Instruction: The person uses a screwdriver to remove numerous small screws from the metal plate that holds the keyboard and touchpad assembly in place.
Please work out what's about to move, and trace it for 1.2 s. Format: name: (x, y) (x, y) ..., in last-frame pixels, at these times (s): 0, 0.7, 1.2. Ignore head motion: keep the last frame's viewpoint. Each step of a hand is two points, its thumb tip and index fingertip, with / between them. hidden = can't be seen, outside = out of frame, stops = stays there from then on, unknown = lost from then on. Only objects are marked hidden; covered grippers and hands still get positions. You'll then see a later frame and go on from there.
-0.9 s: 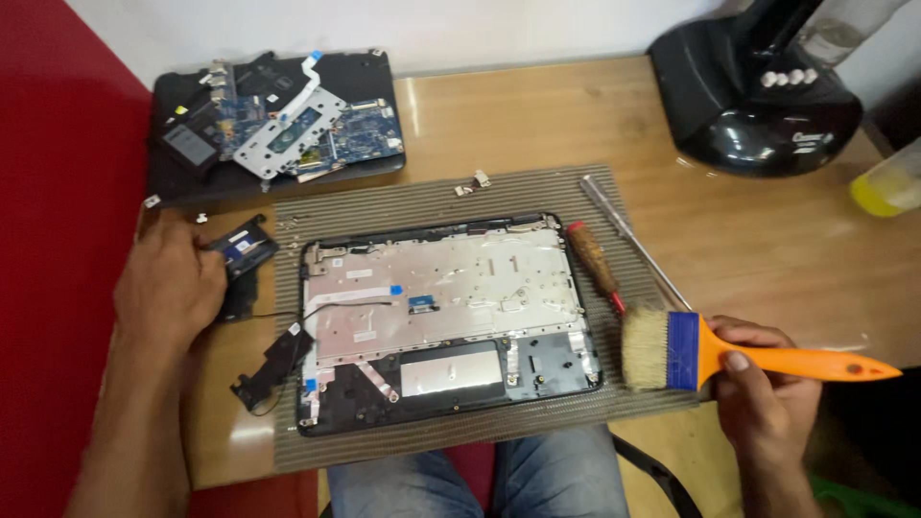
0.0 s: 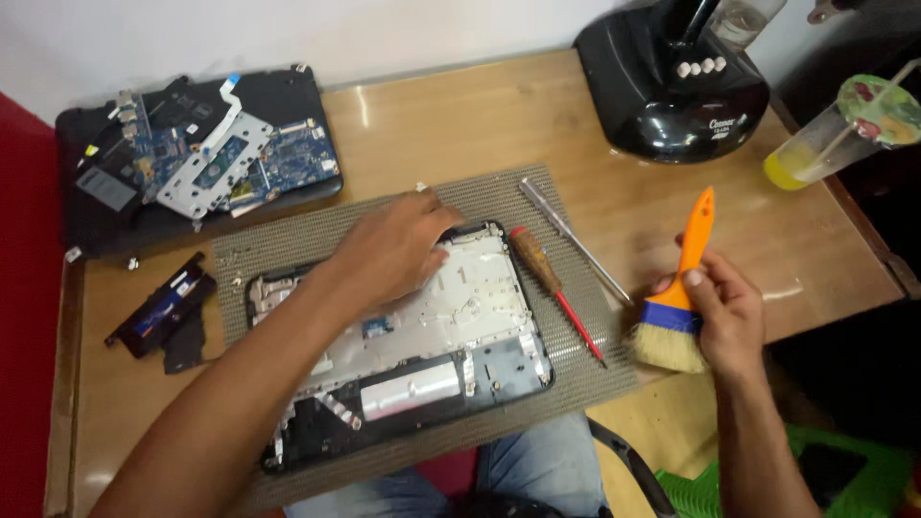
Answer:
left hand: (444, 258)/(460, 223) (425, 238)/(429, 241) (415, 231)/(415, 251)

